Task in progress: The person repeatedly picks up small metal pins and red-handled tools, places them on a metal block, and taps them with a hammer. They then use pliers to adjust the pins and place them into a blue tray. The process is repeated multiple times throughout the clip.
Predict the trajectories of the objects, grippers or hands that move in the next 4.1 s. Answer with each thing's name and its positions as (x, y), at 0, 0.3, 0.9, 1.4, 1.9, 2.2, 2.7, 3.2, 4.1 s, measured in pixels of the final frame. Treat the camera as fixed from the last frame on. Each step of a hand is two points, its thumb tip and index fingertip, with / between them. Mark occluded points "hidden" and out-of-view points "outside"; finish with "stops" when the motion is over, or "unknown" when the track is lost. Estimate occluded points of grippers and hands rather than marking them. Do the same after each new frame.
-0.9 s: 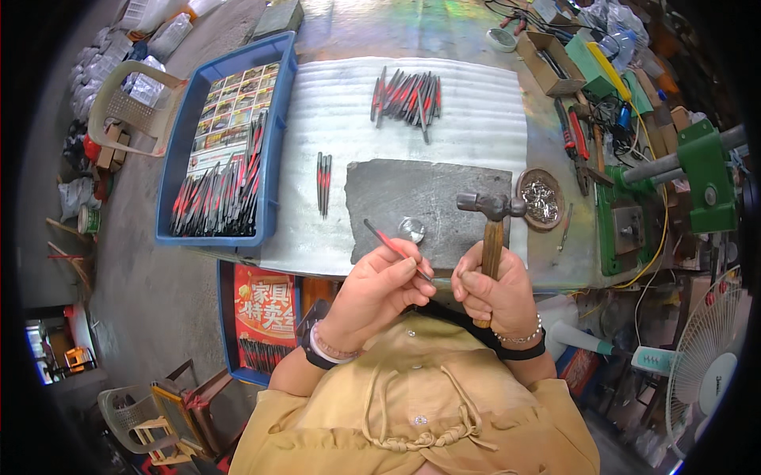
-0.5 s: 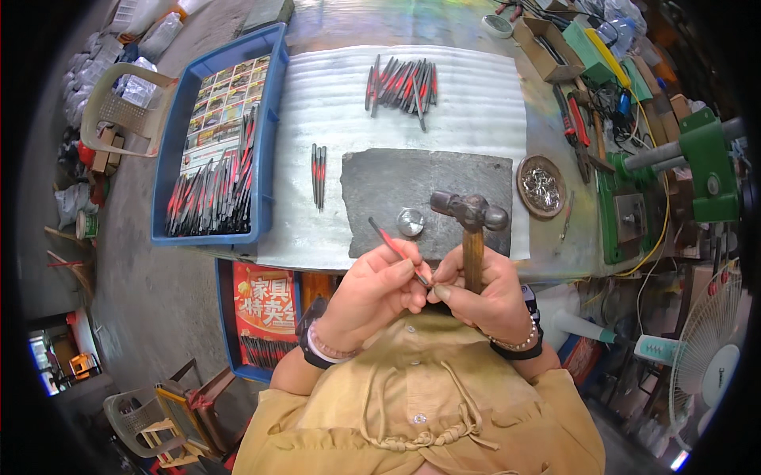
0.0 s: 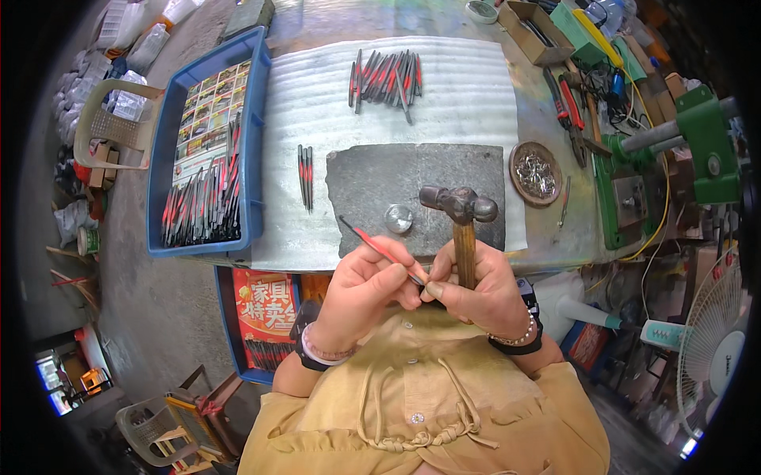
ball-peen hammer with wooden handle: (464, 234) (462, 227) (451, 209) stops
slim red and black tool: (382, 251) (377, 253) (346, 216) (360, 219) (360, 221) (359, 218) (357, 214) (370, 228) (358, 214)
left hand: (395, 266)/(408, 257) (399, 268)/(408, 262) (369, 222)/(374, 216) (383, 223)/(390, 220) (382, 223)/(390, 220) (382, 220)/(386, 219) (378, 217)/(384, 218) (386, 222)/(391, 221) (382, 215)/(386, 215)
right hand: (436, 288)/(435, 276) (438, 275)/(435, 265) (443, 234)/(441, 226) stops

